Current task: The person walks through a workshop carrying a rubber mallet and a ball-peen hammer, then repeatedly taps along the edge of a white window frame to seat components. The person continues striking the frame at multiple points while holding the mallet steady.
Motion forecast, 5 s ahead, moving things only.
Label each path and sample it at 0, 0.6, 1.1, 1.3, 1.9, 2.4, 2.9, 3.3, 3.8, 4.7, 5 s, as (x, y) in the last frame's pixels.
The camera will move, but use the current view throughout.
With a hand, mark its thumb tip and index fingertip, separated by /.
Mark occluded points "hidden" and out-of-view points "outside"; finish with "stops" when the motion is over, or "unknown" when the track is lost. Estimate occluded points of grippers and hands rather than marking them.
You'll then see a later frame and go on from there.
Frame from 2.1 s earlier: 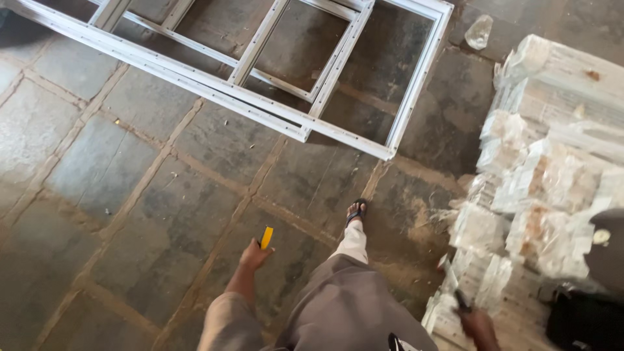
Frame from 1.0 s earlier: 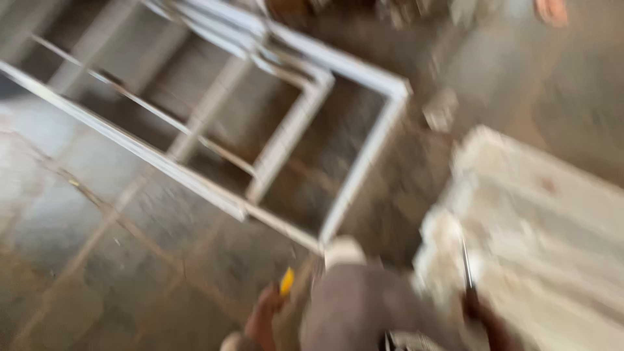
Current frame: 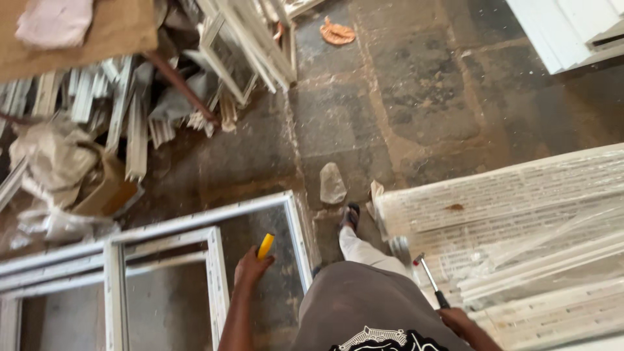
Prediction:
chisel with yellow and black handle: (262, 252) (310, 127) (343, 42) outside outside outside outside outside outside outside outside
red-tipped mallet with black grip: (433, 284) (436, 91) (450, 85) (481, 115) (550, 107) outside outside outside outside outside outside
left hand: (278, 254)/(263, 249) (337, 136)/(323, 138) (368, 40)/(356, 43) outside (517, 3)/(503, 6) outside outside outside outside outside outside
right hand: (425, 302)/(431, 315) (428, 106)/(437, 118) (440, 92)/(442, 108) (464, 107)/(453, 120) (535, 98)/(526, 102) outside outside outside outside outside outside

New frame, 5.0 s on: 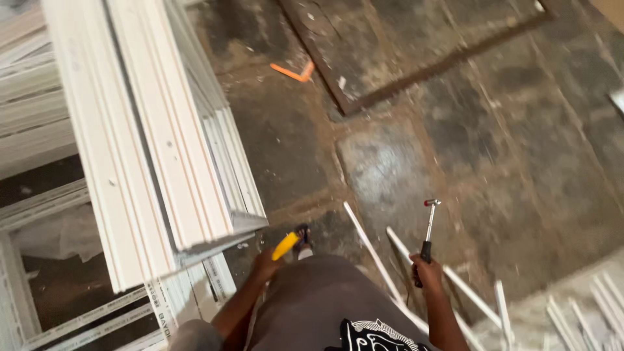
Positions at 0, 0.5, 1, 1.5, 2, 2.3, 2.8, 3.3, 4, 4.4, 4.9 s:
chisel with yellow and black handle: (280, 251) (269, 218) (300, 171) (270, 177) (370, 123) (340, 141) (199, 183) (120, 189) (141, 207) (155, 193) (161, 198)
red-tipped mallet with black grip: (428, 237) (404, 174) (357, 48) (268, 71) outside outside outside outside outside outside outside
left hand: (289, 255)/(281, 244) (280, 215)/(263, 218) (303, 170)/(295, 173) (274, 170)/(269, 183) (362, 110)/(366, 121) (335, 133)/(344, 141) (209, 190)/(197, 185) (128, 181)/(87, 181) (142, 198)/(112, 198) (155, 183)/(130, 182) (158, 188)/(139, 187)
right hand: (410, 253)/(413, 259) (406, 187)/(410, 192) (357, 66)/(360, 69) (285, 69)/(286, 62) outside outside (88, 30)/(77, 25) outside (121, 28)/(114, 29) (127, 23)/(118, 27) (130, 22)/(121, 29)

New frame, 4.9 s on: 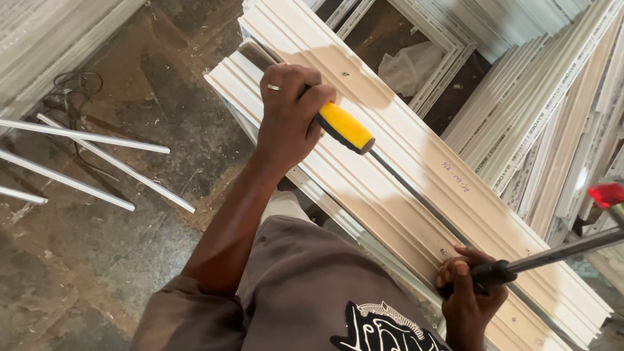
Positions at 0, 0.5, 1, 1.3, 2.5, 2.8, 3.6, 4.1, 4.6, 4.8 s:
chisel with yellow and black handle: (312, 101) (315, 103) (318, 106) (317, 104) (328, 96) (329, 95) (337, 98) (338, 75) (339, 70) (344, 72)
red-tipped mallet with black grip: (546, 257) (493, 243) (463, 214) (457, 211) (501, 225) (558, 256) (484, 188) (464, 176) stops
left hand: (324, 112)/(333, 99) (326, 115)/(338, 100) (326, 115)/(339, 100) (329, 112)/(338, 96) (341, 100)/(346, 83) (340, 101)/(348, 85) (343, 106)/(356, 90) (346, 75)/(369, 45) (348, 70)/(367, 45) (356, 68)/(373, 48)
right hand: (458, 261)/(461, 249) (450, 257)/(470, 242) (433, 246)/(451, 233) (430, 243)/(449, 231) (430, 241)/(444, 221) (454, 259)/(465, 236) (428, 225)/(433, 216) (420, 220)/(424, 209) stops

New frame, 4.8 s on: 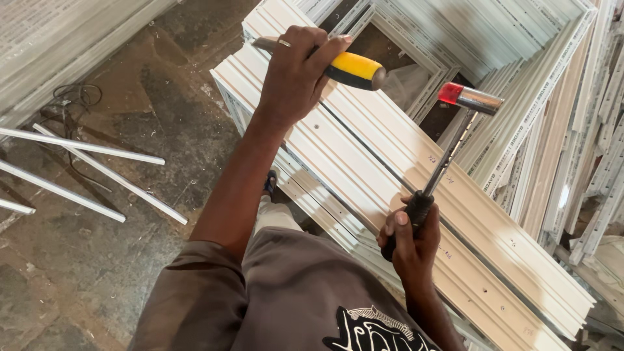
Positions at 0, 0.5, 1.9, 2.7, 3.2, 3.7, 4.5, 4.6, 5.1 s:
chisel with yellow and black handle: (322, 63) (317, 63) (323, 73) (312, 66) (317, 63) (320, 65) (308, 68) (301, 66) (295, 45)
red-tipped mallet with black grip: (441, 169) (437, 171) (430, 174) (423, 168) (420, 165) (424, 166) (529, 276) (389, 158) (412, 155)
left hand: (334, 62)/(347, 39) (325, 66)/(340, 38) (342, 67)/(336, 57) (333, 55)/(323, 45) (334, 66)/(326, 40) (334, 67)/(330, 42) (323, 68)/(314, 51) (317, 58)/(307, 46) (312, 46)/(299, 32)
right hand: (400, 212)/(403, 201) (396, 216)/(400, 204) (394, 220)/(392, 208) (395, 214)/(391, 204) (390, 213)/(387, 203) (391, 215)/(389, 204) (422, 254)/(430, 239) (380, 212)/(394, 201) (387, 207)/(392, 198)

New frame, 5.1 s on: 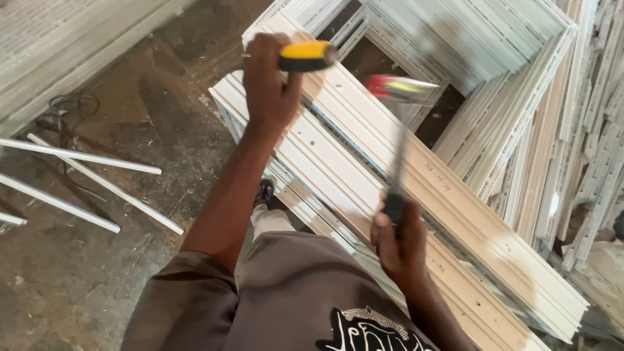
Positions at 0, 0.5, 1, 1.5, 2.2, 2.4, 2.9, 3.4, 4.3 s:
chisel with yellow and black handle: (287, 57) (320, 94) (297, 80) (278, 74) (303, 96) (299, 100) (296, 101) (294, 104) (283, 126)
red-tipped mallet with black grip: (399, 161) (424, 160) (413, 157) (390, 157) (379, 169) (352, 185) (316, 191) (299, 202) (349, 191)
white window frame: (375, 216) (375, 216) (375, 216) (375, 216) (375, 216) (370, 225) (365, 230) (366, 233) (337, 233)
left hand: (303, 58)/(291, 44) (330, 106)/(339, 79) (309, 82)/(308, 62) (290, 73)/(285, 62) (315, 108)/(317, 88) (312, 115)/(313, 96) (310, 115)/(308, 98) (306, 117)/(306, 100) (298, 139)/(295, 121)
right hand: (375, 211)/(381, 202) (404, 197)/(396, 193) (391, 199)/(385, 191) (369, 199)/(372, 187) (357, 214)/(368, 200) (339, 225)/(355, 204) (327, 236)/(336, 218) (323, 246)/(330, 231) (331, 236)/(346, 219)

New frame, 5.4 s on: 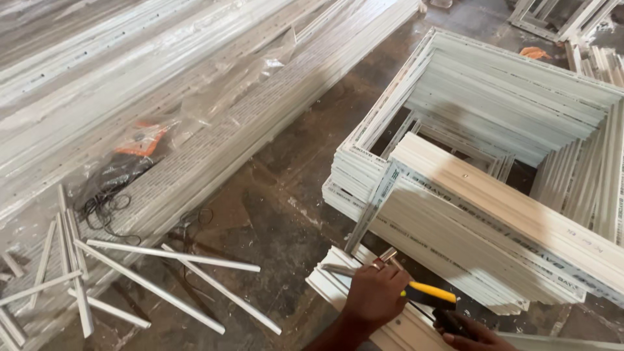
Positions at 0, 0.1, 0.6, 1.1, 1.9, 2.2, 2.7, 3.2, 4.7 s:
chisel with yellow and black handle: (392, 286) (394, 287) (394, 300) (374, 269) (383, 199) (379, 204) (368, 241) (360, 235) (358, 224)
red-tipped mallet with black grip: (427, 302) (426, 308) (420, 299) (449, 264) (519, 262) (511, 263) (500, 267) (503, 268) (431, 286)
white window frame: (400, 327) (401, 333) outside outside (495, 301) stops
left hand: (402, 298)/(405, 283) (404, 302)/(404, 286) (398, 312)/(401, 298) (382, 275)/(391, 259) (406, 209)/(393, 192) (402, 212)/(401, 188) (378, 256)/(387, 235) (374, 251)/(380, 232) (382, 212)/(367, 218)
right hand: (442, 332)/(439, 315) (447, 337)/(444, 319) outside/(445, 331) (454, 327)/(453, 308) (502, 312)/(507, 291) (496, 318)/(502, 294) (491, 323)/(498, 295) (494, 323)/(499, 297) (430, 335)/(437, 322)

